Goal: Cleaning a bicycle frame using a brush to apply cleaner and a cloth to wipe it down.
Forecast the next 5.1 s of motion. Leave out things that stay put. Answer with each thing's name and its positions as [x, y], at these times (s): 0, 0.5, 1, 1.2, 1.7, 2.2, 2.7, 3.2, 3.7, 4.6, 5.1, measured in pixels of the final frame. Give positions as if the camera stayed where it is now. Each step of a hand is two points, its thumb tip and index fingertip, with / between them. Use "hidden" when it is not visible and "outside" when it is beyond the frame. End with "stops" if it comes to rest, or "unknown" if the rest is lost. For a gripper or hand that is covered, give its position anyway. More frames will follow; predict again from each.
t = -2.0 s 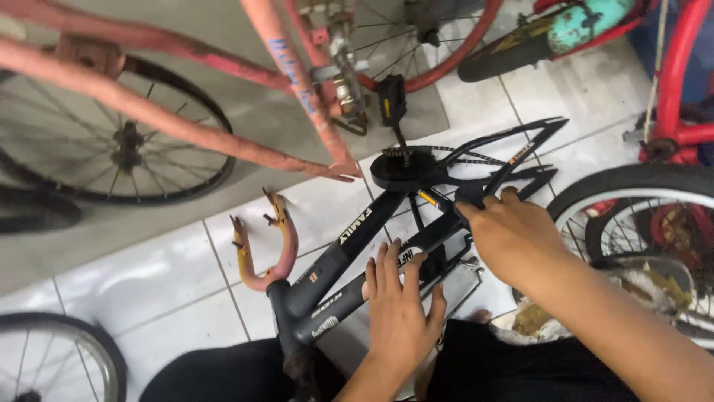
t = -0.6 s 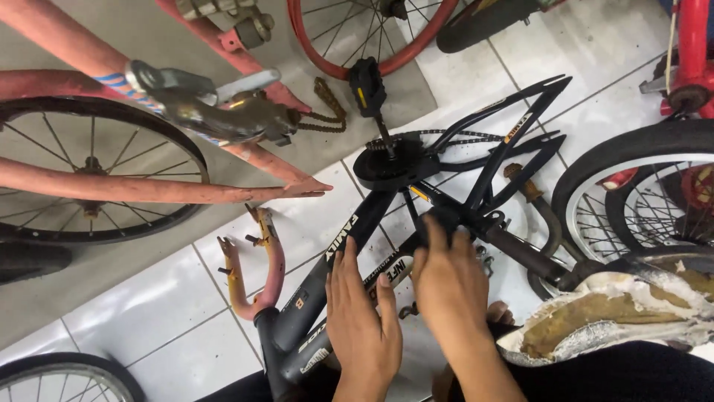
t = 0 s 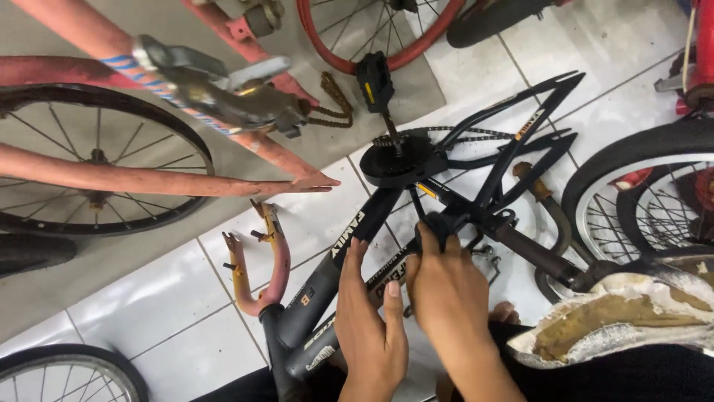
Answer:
black cloth: [437, 229] [421, 244] [399, 265] [396, 265] [415, 245] [417, 244] [412, 255] [389, 279] [380, 298] [383, 280] [384, 279]
left hand: [390, 283]/[356, 243] [372, 313]/[355, 261] [375, 317]/[366, 263] [361, 330]/[364, 264] [368, 322]/[369, 265] [382, 327]/[386, 273] [366, 330]/[379, 274] [372, 328]/[380, 275] [367, 335]/[385, 278] [375, 330]/[394, 278] [381, 328]/[399, 282]
right hand: [415, 261]/[425, 227] [399, 283]/[408, 245] [387, 303]/[391, 270] [395, 294]/[397, 260] [407, 281]/[404, 250] [408, 273]/[409, 242] [398, 289]/[398, 261] [387, 308]/[387, 293] [387, 313]/[387, 299] [381, 306]/[390, 302] [368, 310]/[380, 318]

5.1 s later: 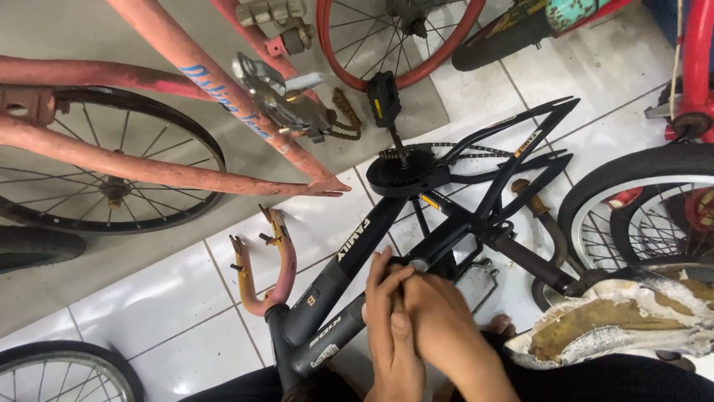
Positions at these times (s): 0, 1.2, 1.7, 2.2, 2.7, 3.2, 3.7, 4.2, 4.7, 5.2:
black cloth: [397, 269] [439, 256] [416, 263] [401, 263] [410, 261] [418, 251] [411, 255] [393, 274] [374, 299] [367, 301]
left hand: [399, 308]/[414, 268] [437, 326]/[420, 273] [431, 316]/[411, 271] [424, 344]/[393, 272] [404, 342]/[379, 267] [415, 331]/[380, 270] [402, 327]/[370, 266] [389, 338]/[366, 270] [357, 349]/[349, 272] [337, 340]/[339, 270]
right hand: [382, 297]/[393, 307] [432, 304]/[432, 248] [407, 285]/[420, 244] [401, 285]/[404, 251] [408, 278]/[414, 246] [414, 266]/[421, 238] [408, 273]/[421, 243] [405, 301]/[401, 247] [400, 329]/[378, 276] [394, 331]/[374, 280]

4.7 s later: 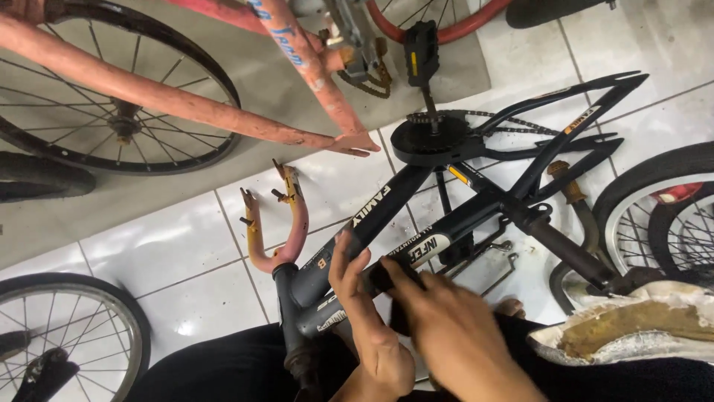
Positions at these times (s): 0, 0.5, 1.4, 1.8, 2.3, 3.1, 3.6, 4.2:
black cloth: [387, 278] [379, 279] [425, 233] [429, 235] [420, 238] [405, 248] [412, 189] [368, 215]
left hand: [374, 329]/[367, 246] [351, 318]/[355, 244] [352, 312]/[361, 243] [358, 307]/[367, 240] [366, 307]/[372, 239] [359, 317]/[368, 249] [368, 311]/[379, 247] [358, 306]/[373, 245]
right hand: [413, 312]/[393, 255] [406, 313]/[388, 258] [427, 255]/[430, 217] [439, 262]/[429, 217] [427, 262]/[423, 225] [418, 287]/[408, 237] [428, 223]/[415, 178] [386, 227]/[372, 213]

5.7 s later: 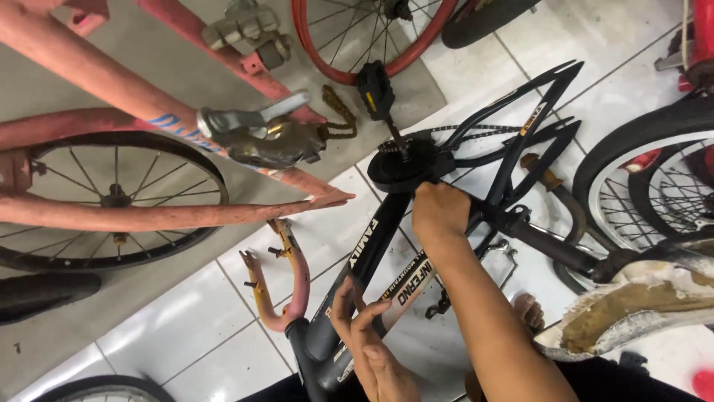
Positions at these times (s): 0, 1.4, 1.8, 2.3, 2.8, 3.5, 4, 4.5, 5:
black cloth: hidden [360, 259] [331, 294] [347, 274] [342, 279] [317, 289] [312, 297] [335, 272] [358, 250]
left hand: [366, 346]/[394, 303] [404, 338]/[396, 312] outside outside [409, 390]/[386, 382] outside outside/[401, 401] outside/[399, 401] [406, 400]/[396, 390]
right hand: [427, 205]/[426, 209] [365, 273]/[357, 250] [346, 310]/[333, 301] [358, 295]/[342, 277] [355, 293]/[339, 279] [320, 311]/[314, 294] [322, 320]/[311, 306] [337, 281]/[330, 263] [373, 258]/[356, 243]

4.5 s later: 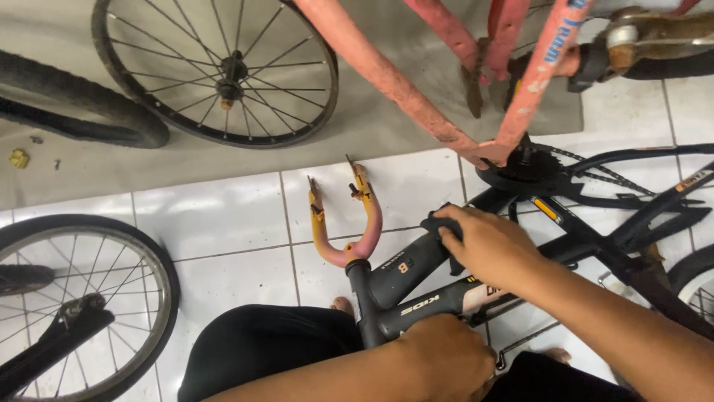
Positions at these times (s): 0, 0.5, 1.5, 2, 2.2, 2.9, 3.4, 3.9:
black cloth: [443, 229] [473, 219] [442, 225] [398, 252] [378, 260] [358, 244] [365, 236] [374, 197]
left hand: [476, 385]/[461, 377] [477, 379]/[459, 366] [488, 375]/[457, 367] [469, 389]/[486, 396] [467, 381]/[472, 377] [468, 378]/[466, 375] [474, 375]/[474, 373] [470, 379]/[475, 376]
right hand: [444, 238]/[439, 219] [488, 233]/[473, 212] [439, 235]/[442, 218] [407, 273]/[401, 250] [383, 275]/[379, 259] [370, 258]/[360, 252] [380, 248]/[369, 245] [379, 198]/[375, 195]

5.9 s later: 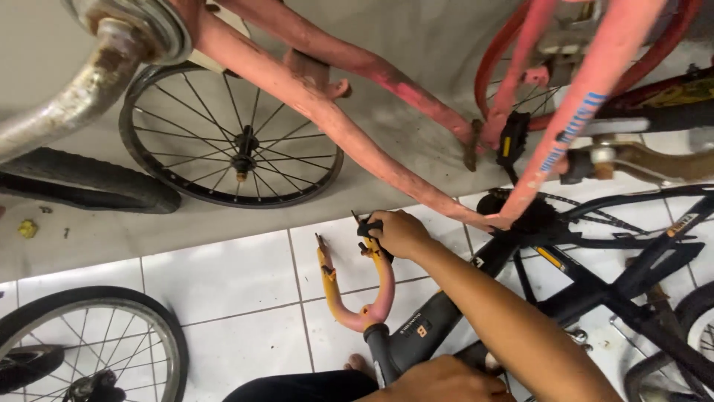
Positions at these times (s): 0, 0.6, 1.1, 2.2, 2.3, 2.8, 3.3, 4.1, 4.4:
black cloth: [370, 230] [493, 250] [540, 267] outside outside outside outside outside outside
left hand: outside outside/[490, 400] outside outside outside outside outside outside outside
right hand: [376, 233]/[373, 230] [492, 259]/[498, 237] [541, 279]/[551, 256] outside outside outside outside outside outside

